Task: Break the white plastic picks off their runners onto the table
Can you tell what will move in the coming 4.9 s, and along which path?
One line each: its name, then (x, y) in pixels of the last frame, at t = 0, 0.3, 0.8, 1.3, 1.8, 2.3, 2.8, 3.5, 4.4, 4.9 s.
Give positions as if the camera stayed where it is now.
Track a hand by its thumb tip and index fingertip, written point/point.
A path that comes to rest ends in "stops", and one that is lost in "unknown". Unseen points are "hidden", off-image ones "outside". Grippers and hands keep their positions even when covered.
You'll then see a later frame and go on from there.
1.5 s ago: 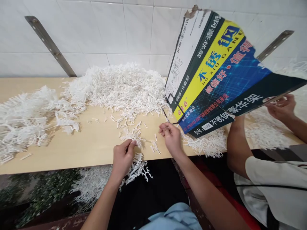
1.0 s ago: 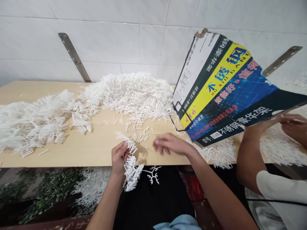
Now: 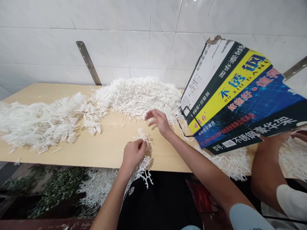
white plastic runner with picks: (143, 161) (148, 159) (148, 160) (148, 160) (148, 159) (148, 159) (148, 160) stops
right hand: (150, 112)/(145, 116) (149, 133)/(149, 136) (156, 124)/(154, 130) (158, 121)/(157, 129) (152, 133)/(151, 136) (151, 134)/(150, 136) (151, 126)/(150, 123) (173, 119)/(169, 121) (154, 128)/(152, 126) (163, 122)/(160, 120)

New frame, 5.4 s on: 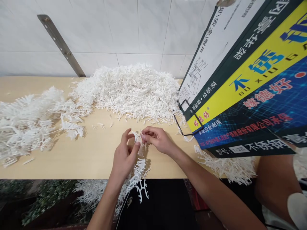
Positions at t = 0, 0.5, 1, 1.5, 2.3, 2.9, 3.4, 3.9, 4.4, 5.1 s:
white plastic runner with picks: (141, 162) (138, 160) (141, 163) (137, 170) (138, 172) (138, 172) (137, 172) (137, 172) (137, 171) (141, 170)
left hand: (138, 141)/(133, 132) (138, 141)/(134, 146) (140, 144)/(141, 131) (141, 143)/(141, 150) (141, 145)/(141, 152) (140, 144)/(140, 150) (138, 141)/(138, 148) (136, 141)/(136, 148) (133, 140)/(134, 142) (142, 153)/(143, 154)
right hand: (141, 136)/(141, 137) (139, 144)/(136, 137) (147, 136)/(143, 127) (141, 135)/(141, 133) (150, 127)/(147, 133) (146, 132)/(144, 138) (140, 140)/(139, 138) (139, 139)/(138, 135) (153, 126)/(149, 122) (142, 144)/(139, 140)

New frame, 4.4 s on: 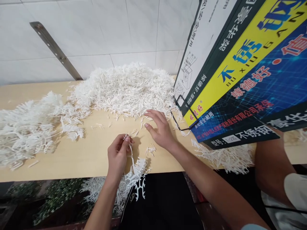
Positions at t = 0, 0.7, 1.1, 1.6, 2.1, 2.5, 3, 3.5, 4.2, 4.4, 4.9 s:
white plastic runner with picks: (135, 166) (138, 165) (138, 160) (138, 157) (138, 158) (142, 160) (142, 159) (142, 162) (147, 162) (147, 159) (145, 159)
left hand: (130, 138)/(131, 139) (139, 149)/(140, 150) (135, 143)/(131, 133) (133, 137)/(141, 141) (139, 140)/(140, 137) (141, 143)/(144, 143) (140, 140)/(142, 144) (139, 143)/(143, 145) (144, 144)/(148, 146) (143, 142)/(146, 144) (143, 140)/(144, 141)
right hand: (148, 123)/(145, 119) (139, 141)/(136, 137) (141, 132)/(140, 132) (142, 132)/(141, 129) (137, 141)/(136, 135) (147, 122)/(148, 131) (140, 134)/(137, 127) (150, 119)/(146, 121) (157, 117)/(155, 125) (152, 120)/(145, 120) (161, 111)/(155, 122)

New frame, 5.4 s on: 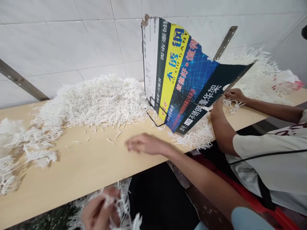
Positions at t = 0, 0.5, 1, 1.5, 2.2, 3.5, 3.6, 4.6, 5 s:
white plastic runner with picks: (122, 208) (150, 189) (157, 178) (163, 192) (155, 160) (147, 153) (148, 152) (144, 152) (143, 151)
left hand: (111, 193)/(113, 192) (142, 153)/(141, 150) (147, 161)/(139, 158) (153, 201)/(151, 196) (150, 160)/(154, 154) (145, 146)/(144, 155) (145, 147)/(143, 156) (143, 145)/(140, 156) (141, 146)/(139, 155)
right hand: (131, 147)/(131, 152) (152, 180)/(149, 176) (175, 156)/(170, 161) (157, 168)/(156, 173) (155, 134)/(158, 136) (141, 133)/(141, 138) (145, 127)/(143, 132) unknown

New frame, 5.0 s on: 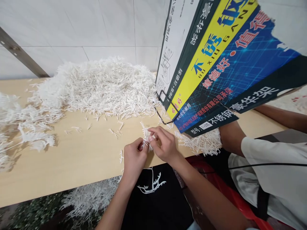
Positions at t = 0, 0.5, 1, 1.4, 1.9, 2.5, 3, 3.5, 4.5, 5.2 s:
white plastic runner with picks: (148, 148) (149, 148) (147, 146) (147, 149) (150, 146) (152, 150) (143, 151) (144, 149) (131, 147) (143, 144)
left hand: (146, 142)/(142, 152) (147, 140)/(148, 149) (144, 143)/(142, 152) (144, 144)/(146, 149) (145, 139)/(146, 148) (148, 140)/(147, 149) (144, 142)/(139, 136) (144, 146)/(143, 136) (134, 136)/(134, 140) (143, 137)/(146, 141)
right hand: (149, 137)/(147, 132) (150, 133)/(150, 133) (155, 128)/(150, 128) (144, 144)/(139, 140) (148, 134)/(152, 136) (158, 135)/(159, 138) (151, 135)/(148, 136) (144, 153)/(146, 151) (166, 138)/(165, 147) (146, 142)/(147, 140)

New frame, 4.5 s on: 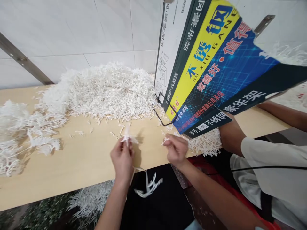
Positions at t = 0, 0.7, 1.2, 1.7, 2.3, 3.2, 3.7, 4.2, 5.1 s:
white plastic runner with picks: (131, 150) (143, 147) (143, 149) (150, 149) (146, 148) (148, 149) (147, 148) (130, 151) (139, 151)
left hand: (134, 140)/(134, 143) (142, 140)/(146, 144) (140, 141)/(140, 155) (147, 143)/(144, 156) (142, 142)/(142, 154) (144, 143)/(145, 154) (142, 142)/(143, 154) (130, 141)/(129, 157) (133, 141)/(131, 158)
right hand: (164, 141)/(163, 150) (145, 146)/(147, 143) (165, 129)/(159, 132) (156, 133)/(160, 144) (150, 138)/(146, 133) (158, 131)/(154, 141) (159, 128)/(159, 144) (164, 125)/(163, 137) (155, 133)/(158, 124)

